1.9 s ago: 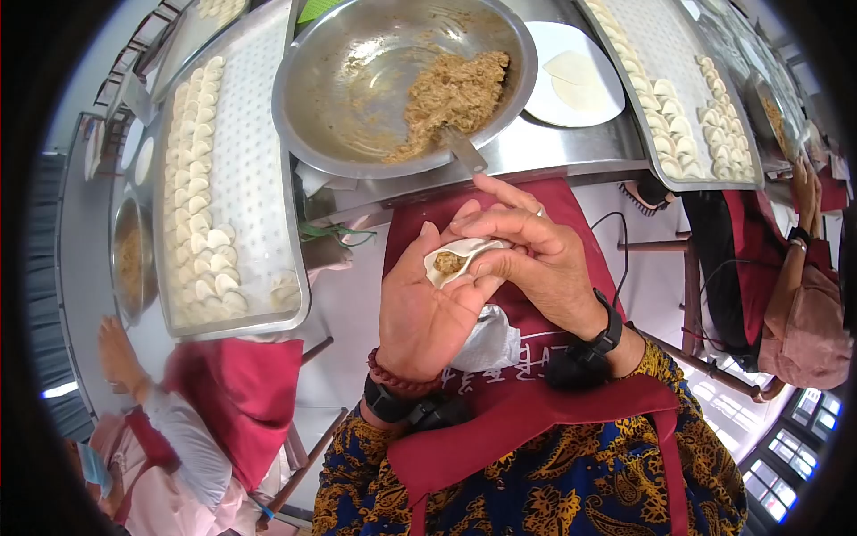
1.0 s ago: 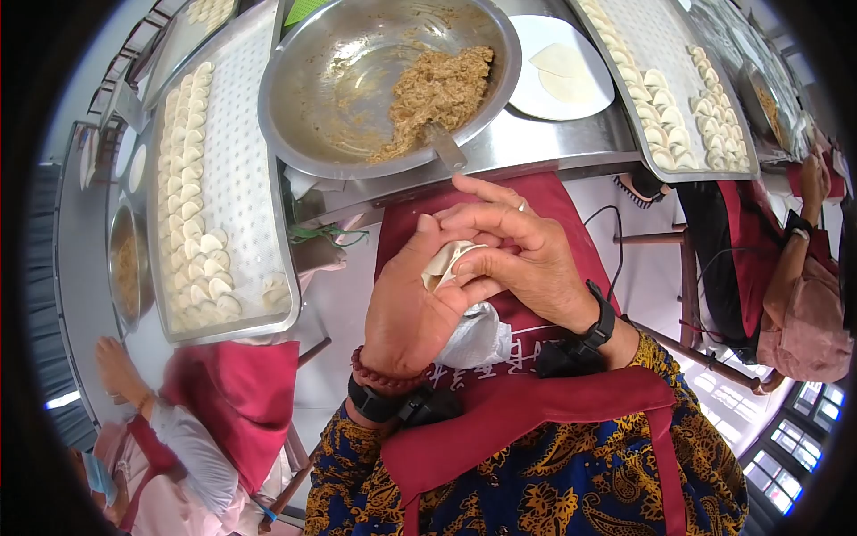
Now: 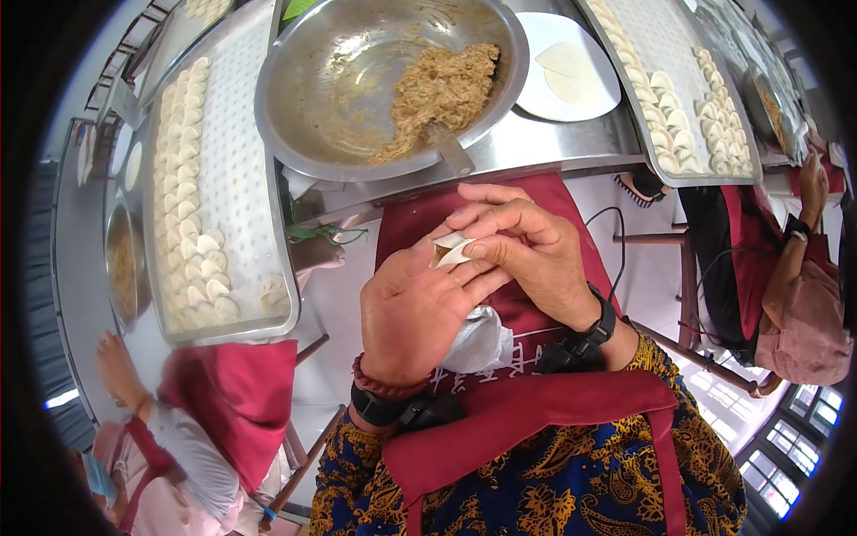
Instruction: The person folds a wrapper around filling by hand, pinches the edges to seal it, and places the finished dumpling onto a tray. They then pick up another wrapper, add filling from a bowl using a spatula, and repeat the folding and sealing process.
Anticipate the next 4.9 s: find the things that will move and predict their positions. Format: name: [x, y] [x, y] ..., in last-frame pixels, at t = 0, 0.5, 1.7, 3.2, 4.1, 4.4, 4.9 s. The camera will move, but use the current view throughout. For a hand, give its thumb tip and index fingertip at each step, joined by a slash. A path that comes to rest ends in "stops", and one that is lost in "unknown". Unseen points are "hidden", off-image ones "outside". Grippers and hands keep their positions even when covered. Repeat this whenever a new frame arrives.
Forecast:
filled dumpling: [451, 249] [454, 248] [470, 244] [472, 245] [468, 260] [476, 259] [475, 258]
left hand: [415, 235]/[472, 212] [435, 244]/[470, 216] [426, 216]/[486, 213] [442, 220]/[494, 213] [409, 211]/[494, 215] stops
right hand: [474, 248]/[470, 235] [475, 247]/[473, 239] [482, 240]/[471, 227] [487, 242]/[475, 246] [487, 248]/[469, 245] [475, 264]/[459, 247] [473, 264]/[467, 255]

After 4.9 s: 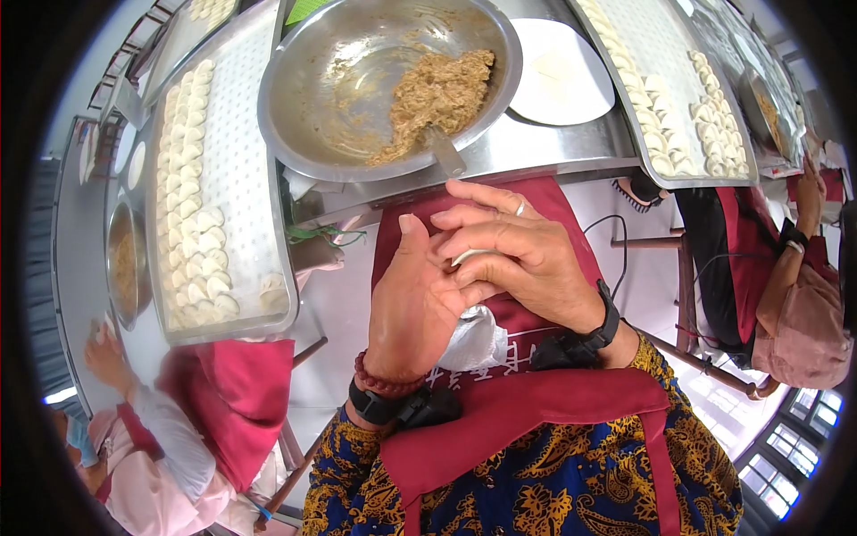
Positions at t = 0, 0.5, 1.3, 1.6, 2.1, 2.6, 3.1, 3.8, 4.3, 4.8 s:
filled dumpling: [467, 256] [466, 261] [472, 257] [472, 251] [472, 257] [470, 255] [463, 242] [473, 266] [476, 281] [476, 281]
left hand: [399, 213]/[482, 216] [400, 214]/[480, 213] [413, 215]/[489, 211] [406, 215]/[479, 205] [425, 222]/[480, 211] [435, 225]/[478, 200] [410, 225]/[456, 197] [407, 220]/[479, 215] [413, 220]/[485, 229] [417, 213]/[490, 235]
right hand: [465, 261]/[459, 252] [469, 262]/[460, 253] [485, 244]/[471, 242] [487, 248]/[468, 234] [490, 243]/[474, 237] [486, 250]/[476, 232] [493, 242]/[496, 210] [470, 283]/[459, 252] [471, 297]/[467, 283] [484, 289]/[474, 281]

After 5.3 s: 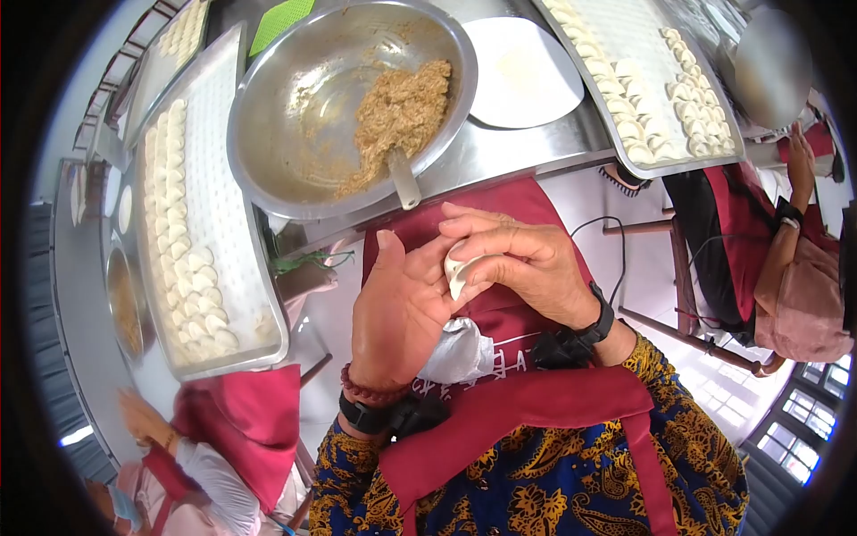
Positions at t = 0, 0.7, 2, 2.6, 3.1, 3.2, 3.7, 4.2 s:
filled dumpling: [458, 271] [634, 94] [618, 54] [615, 53] [563, 151] [512, 222] [473, 267] [475, 280]
left hand: [379, 228]/[468, 229] [374, 221]/[440, 220] [375, 226]/[425, 218] [389, 228]/[439, 224] [459, 193]/[520, 208] [449, 194]/[515, 204] [412, 213]/[492, 215] [420, 220]/[492, 219]
right hand: [474, 270]/[463, 261] [644, 79]/[631, 79] [627, 47]/[616, 41] [620, 49]/[614, 45] [587, 132]/[575, 125] [535, 199]/[523, 190] [489, 258]/[475, 243] [482, 273]/[468, 263]

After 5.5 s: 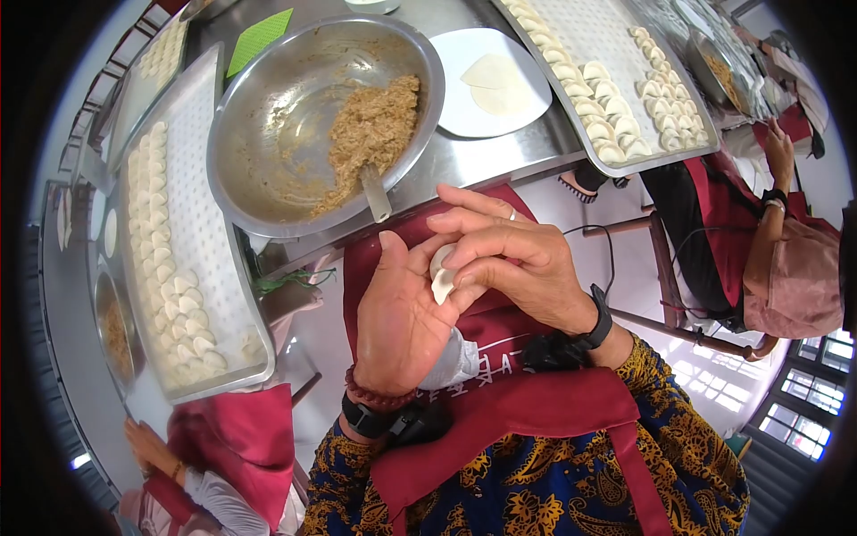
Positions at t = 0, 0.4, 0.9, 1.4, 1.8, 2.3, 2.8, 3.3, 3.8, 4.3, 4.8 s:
filled dumpling: [442, 273] [444, 277] [442, 276] [442, 269] [436, 256] [444, 265] [449, 282] [454, 298] [451, 279] [451, 278] [459, 277]
left hand: [374, 233]/[459, 228] [379, 230]/[465, 225] [382, 229]/[462, 227] [372, 234]/[451, 220] [360, 236]/[433, 212] [368, 231]/[449, 218] [397, 234]/[474, 242] [397, 228]/[480, 237] [379, 229]/[474, 227] [379, 230]/[466, 223] [385, 228]/[463, 224]
right hand: [462, 269]/[451, 265] [459, 268]/[447, 263] [461, 269]/[448, 263] [459, 256]/[449, 249] [466, 246]/[463, 222] [462, 264]/[455, 242] [457, 315]/[456, 305] [465, 293]/[457, 287] [466, 288]/[451, 266] [465, 280]/[452, 268] [471, 274]/[457, 258]

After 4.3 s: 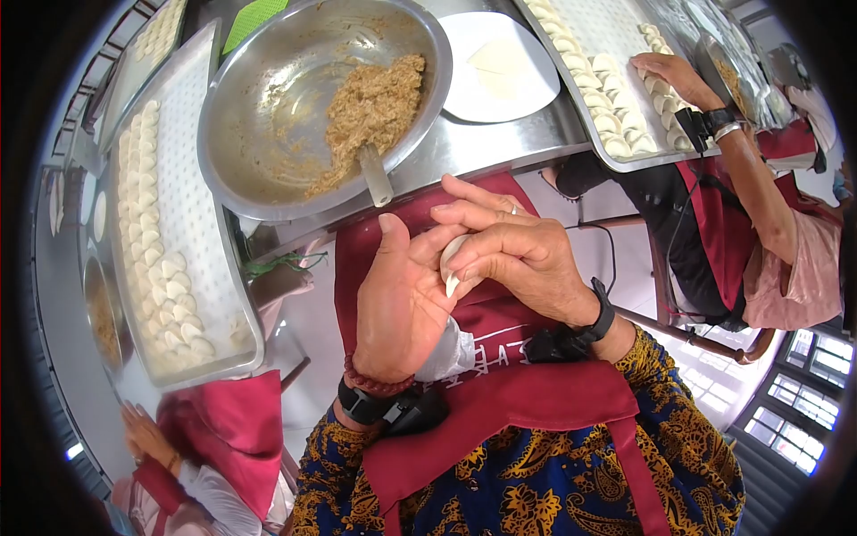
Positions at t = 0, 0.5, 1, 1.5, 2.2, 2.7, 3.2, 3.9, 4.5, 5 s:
filled dumpling: [453, 268] [459, 268] [489, 261] [622, 54] [597, 48] stops
round dough wrapper: [497, 60] [497, 60] [497, 60] [497, 60] [497, 60] [497, 60] [498, 59] [501, 60] [437, 239] [433, 244]
left hand: [377, 214]/[469, 210] [384, 212]/[465, 211] [417, 202]/[478, 210] [391, 207]/[443, 225] [403, 214]/[455, 222] [400, 214]/[447, 227] [391, 229]/[445, 232] [397, 225]/[440, 225] [425, 239]/[446, 224] [420, 245]/[429, 215]
right hand: [465, 269]/[453, 257] [472, 264]/[458, 246] [504, 243]/[491, 238] [620, 42]/[614, 42] [592, 41]/[587, 40] [590, 37]/[584, 30] [496, 52]/[498, 42] [514, 54]/[520, 50] [456, 222]/[454, 211] [446, 238]/[441, 225]

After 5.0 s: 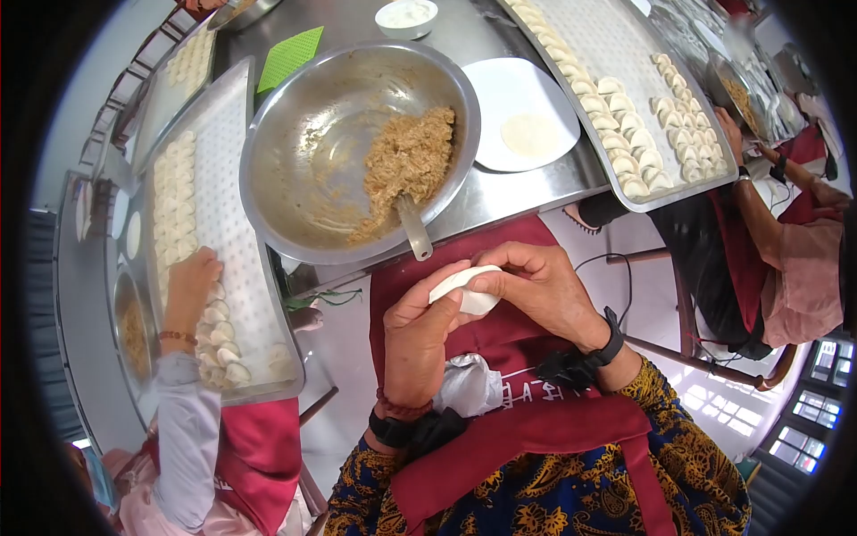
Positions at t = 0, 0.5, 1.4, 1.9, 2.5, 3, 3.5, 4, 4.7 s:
round dough wrapper: [466, 288] [462, 293] [476, 300] [480, 309] [486, 319] [484, 316] [479, 297] [477, 300] [423, 313]
left hand: [455, 290]/[462, 262] [450, 290]/[459, 272] [466, 300]/[468, 274] [469, 308]/[472, 272] [479, 312]/[481, 274] [479, 311]/[482, 277] [466, 299]/[474, 288] [467, 307]/[473, 294] [370, 284]/[418, 266]
right hand: [478, 283]/[473, 271] [481, 279]/[474, 267] [476, 285]/[472, 274] [479, 280]/[475, 280] [473, 286]/[478, 289] [475, 280]/[476, 284] [488, 273]/[482, 275] [489, 276]/[484, 273] [436, 298]/[429, 282]

